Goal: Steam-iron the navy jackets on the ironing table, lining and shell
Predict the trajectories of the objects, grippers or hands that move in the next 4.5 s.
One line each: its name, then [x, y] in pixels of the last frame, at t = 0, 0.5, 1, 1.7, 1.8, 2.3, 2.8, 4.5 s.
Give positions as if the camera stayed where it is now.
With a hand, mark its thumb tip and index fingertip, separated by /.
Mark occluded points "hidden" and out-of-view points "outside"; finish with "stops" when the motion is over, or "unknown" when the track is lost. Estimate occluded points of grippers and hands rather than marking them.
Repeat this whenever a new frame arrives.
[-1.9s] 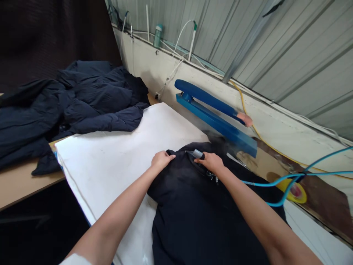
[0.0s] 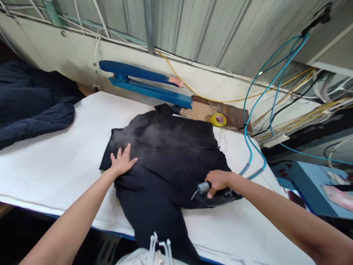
steam iron with blue hoses: [212, 194] [218, 163] [231, 169] [249, 177] stops
navy jacket: [168, 166] [168, 166] [168, 166] [168, 160] [168, 157] [170, 156] [170, 159] [166, 146]
left hand: [136, 157]/[129, 145] [155, 171]/[144, 153] [156, 171]/[146, 154] [144, 238]/[163, 212] [142, 249]/[166, 223] [165, 190]/[168, 196] unknown
right hand: [210, 196]/[209, 188] [211, 155]/[216, 155] unknown

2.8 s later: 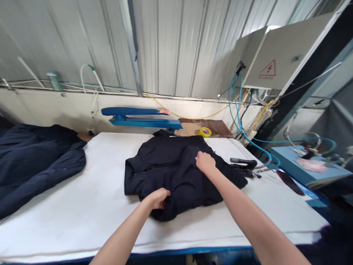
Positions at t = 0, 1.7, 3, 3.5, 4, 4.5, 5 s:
navy jacket: [179, 173] [170, 165] [187, 178] [185, 181] [178, 185] [173, 185] [173, 186]
right hand: [197, 157]/[199, 156] [161, 131]/[158, 130] [202, 158]/[199, 152] [208, 164]/[202, 160] [187, 175]/[190, 168] [192, 188]/[203, 180] [217, 190]/[223, 202]

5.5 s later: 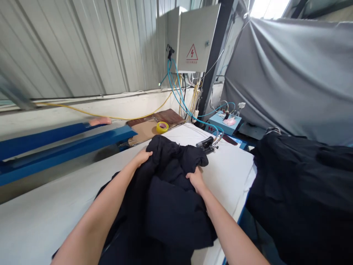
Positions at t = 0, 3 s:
navy jacket: [163, 199] outside
left hand: [154, 153]/[153, 152] outside/[341, 159]
right hand: [187, 176]/[190, 164] outside/[350, 157]

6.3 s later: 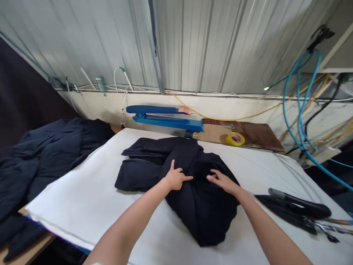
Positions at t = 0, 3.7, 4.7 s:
navy jacket with black fleece lining: [185, 180] [177, 164] [170, 168]
left hand: [181, 180]/[192, 175] [138, 161]/[139, 161] [167, 198]/[176, 190]
right hand: [214, 179]/[213, 170] [224, 202]/[218, 189] [236, 184]/[240, 188]

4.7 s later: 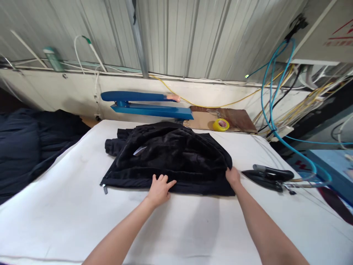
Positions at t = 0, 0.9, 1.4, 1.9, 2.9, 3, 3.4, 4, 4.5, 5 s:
steam iron with blue hoses: [268, 178] [268, 178] [268, 178] [268, 178] [280, 196] [268, 196] [232, 196] [221, 195] [196, 197] [162, 196]
navy jacket with black fleece lining: [168, 160] [188, 169] [190, 168] [192, 171] [192, 171] [192, 171] [192, 171] [192, 171] [192, 171] [168, 167]
left hand: [168, 190]/[176, 180] [213, 192]/[206, 177] [218, 196]/[209, 177] [228, 205]/[221, 184] [212, 196]/[209, 189] [200, 194]/[200, 194] [169, 192]/[171, 189] [152, 195]/[151, 186] [146, 197]/[149, 186] [112, 178]/[115, 174]
right hand: [229, 165]/[231, 168] [245, 182]/[246, 178] [230, 194]/[228, 187] [223, 198]/[234, 186] [273, 189]/[273, 186] [265, 195]/[263, 189] [226, 191]/[230, 185] [216, 192]/[218, 184] [187, 193]/[195, 189] [152, 196]/[163, 187]

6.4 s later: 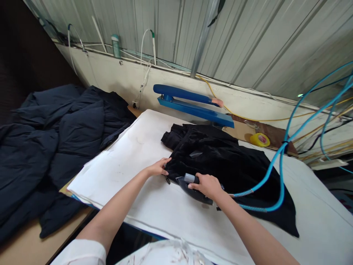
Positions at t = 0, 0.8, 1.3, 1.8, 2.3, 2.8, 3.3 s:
steam iron with blue hoses: [195, 188] [192, 183] [189, 186] [185, 185] [181, 182] [179, 177] [176, 172]
left hand: [168, 173]/[173, 159] [165, 163]/[164, 163] [165, 172]/[170, 169] [162, 168]/[166, 159] [164, 167]/[164, 165] [168, 160]/[167, 158] [156, 140]/[159, 136]
right hand: [189, 184]/[196, 181] [184, 176]/[192, 175] [185, 181]/[192, 180] [181, 182]/[188, 180] [177, 178]/[184, 175] [172, 173]/[181, 172] [168, 165]/[177, 165]

